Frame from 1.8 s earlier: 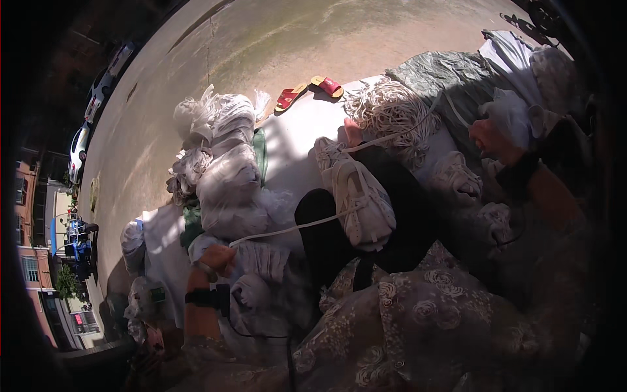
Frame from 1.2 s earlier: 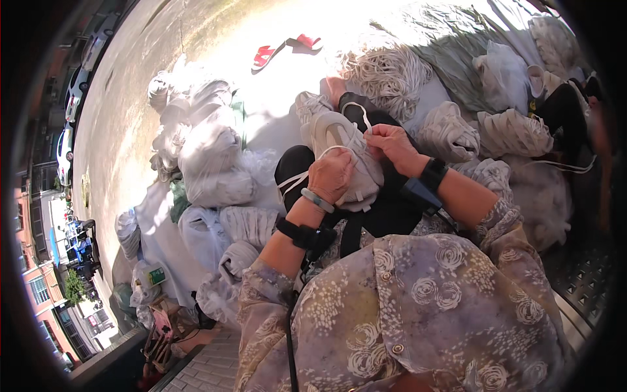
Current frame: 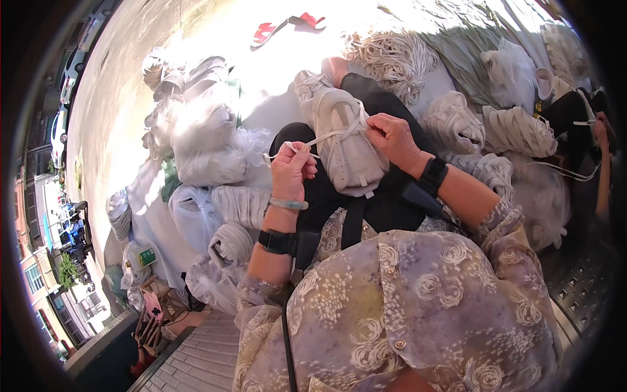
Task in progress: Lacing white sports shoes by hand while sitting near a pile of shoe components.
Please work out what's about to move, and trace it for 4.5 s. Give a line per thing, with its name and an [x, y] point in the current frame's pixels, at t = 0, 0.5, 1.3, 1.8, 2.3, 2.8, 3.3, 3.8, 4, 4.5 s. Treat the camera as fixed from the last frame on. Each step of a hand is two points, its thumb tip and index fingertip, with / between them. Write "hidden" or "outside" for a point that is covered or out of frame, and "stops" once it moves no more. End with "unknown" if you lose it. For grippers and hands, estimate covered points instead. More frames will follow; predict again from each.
white sports shoe upper: [349, 143] [353, 142] [351, 143] [350, 143] [346, 142] [346, 140] [336, 129] [333, 132] stops
white shoelace: [345, 131] [348, 129] [347, 130] [344, 131] [331, 133] [330, 133] [322, 120] [318, 125] stops
left hand: [300, 144]/[303, 148] [325, 132]/[323, 131] [334, 135]/[329, 132] [356, 160]/[336, 134] [334, 152]/[332, 141] [346, 158]/[339, 147] [327, 134]/[324, 129] [323, 140]/[322, 135] stops
right hand: [371, 127]/[369, 123] [380, 132]/[381, 123] [385, 132]/[384, 126] [365, 132]/[363, 129] [345, 146]/[344, 137] [350, 151]/[344, 137] [333, 134]/[329, 120] [331, 137]/[329, 127] [334, 139]/[330, 131] [328, 138]/[326, 132]

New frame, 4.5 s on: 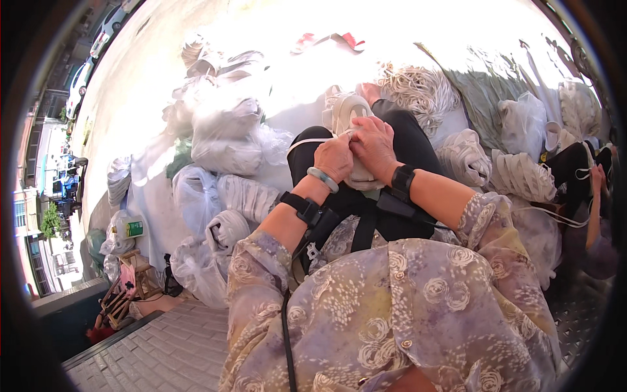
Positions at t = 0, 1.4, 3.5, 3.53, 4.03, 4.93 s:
white shoelace: [346, 133] [364, 137] [363, 139] [365, 139] [364, 143] [374, 133]
left hand: [347, 148]/[348, 139] [344, 129]/[338, 126] [337, 129]/[337, 129] [339, 129]/[339, 129] [350, 136]/[349, 133] [374, 144]/[370, 134]
right hand: [354, 144]/[353, 139] [405, 162]/[400, 147] [420, 154]/[420, 156] [427, 153]/[428, 155] [422, 175]/[426, 163] [384, 148]/[383, 142]

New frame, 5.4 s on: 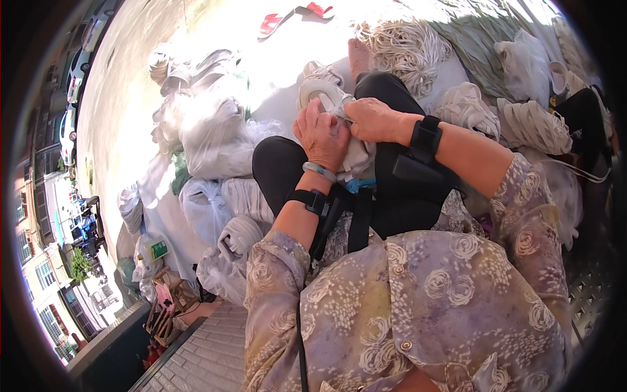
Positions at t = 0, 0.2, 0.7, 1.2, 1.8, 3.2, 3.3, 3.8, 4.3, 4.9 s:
white sports shoe upper: [341, 129] [341, 130] [353, 125] stops
white shoelace: [342, 116] [342, 116] [361, 101] [343, 118] [349, 118] stops
left hand: [340, 125]/[333, 121] [344, 125]/[337, 120] [361, 112]/[357, 107] [219, 226]/[217, 225] [290, 150]/[281, 149] [283, 175]/[276, 181] [284, 173]/[279, 180] [281, 179]/[278, 174] [201, 229]/[201, 229] [191, 233]/[196, 244]
right hand: [357, 127]/[356, 122] [356, 125]/[355, 120] [373, 120]/[365, 116] [373, 127]/[373, 93] [368, 96]/[373, 96] [371, 115]/[378, 113] [379, 124]/[382, 122] [424, 120]/[427, 121] [539, 119]/[536, 111] [568, 114]/[568, 124]

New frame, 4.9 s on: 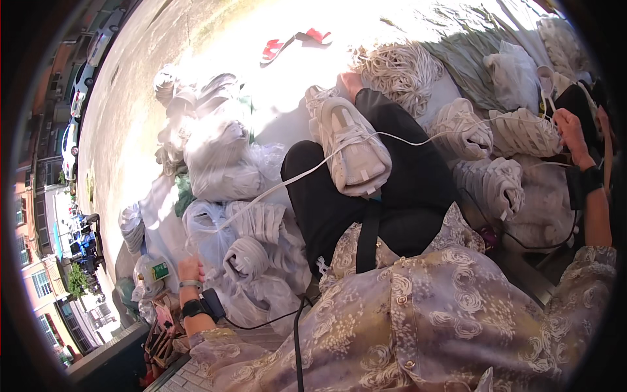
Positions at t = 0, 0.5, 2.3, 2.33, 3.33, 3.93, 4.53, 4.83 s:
white shoelace: [351, 140] [352, 141] [349, 138] [349, 137] [350, 136] [336, 147] [351, 140] [354, 135]
left hand: [194, 253]/[199, 264] [331, 160]/[333, 171] [325, 145]/[323, 145] [326, 145]/[324, 144] [350, 153]/[324, 146] [334, 162]/[334, 149] [338, 161]/[335, 146] [343, 158]/[336, 147]
right hand: [554, 112]/[555, 122] [375, 140]/[374, 143] [367, 133]/[373, 130] [367, 132]/[374, 130] [371, 124]/[376, 124] [343, 153]/[346, 150] [459, 166]/[463, 166] [496, 187]/[499, 187]

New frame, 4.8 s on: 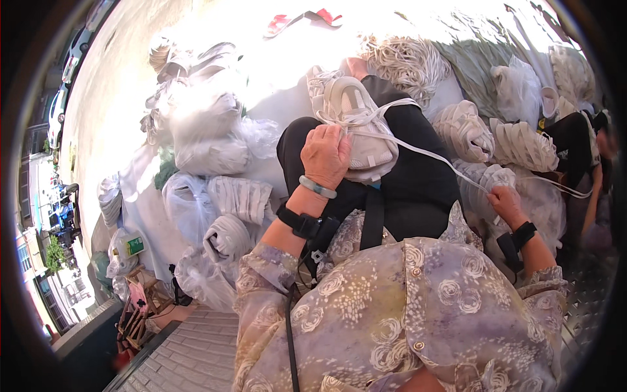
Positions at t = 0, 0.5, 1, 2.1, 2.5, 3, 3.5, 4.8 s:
left hand: [347, 142]/[341, 130] [341, 124]/[343, 118] [323, 124]/[322, 123] [342, 135]/[341, 130] [335, 138]/[332, 136] [361, 129]/[359, 125] [366, 133]/[360, 126] [276, 166]/[269, 163]
right hand: [491, 193]/[494, 193] [396, 147]/[396, 140] [478, 154]/[477, 152] [386, 148]/[384, 136] [395, 135]/[401, 134] [373, 139]/[375, 125] [381, 138]/[378, 132] [375, 117]/[377, 116]

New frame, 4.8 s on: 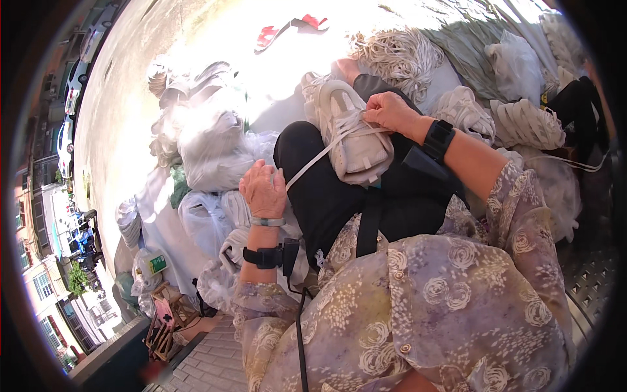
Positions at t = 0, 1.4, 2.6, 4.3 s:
white shoelace: [350, 126] [350, 128] [323, 112] [351, 128]
left hand: [278, 176]/[271, 173] [305, 140]/[297, 150] [306, 100]/[296, 102] [264, 227]/[265, 235]
right hand: [366, 116]/[369, 114] [391, 128]/[398, 128] [349, 126]/[347, 124] [482, 142]/[485, 150]

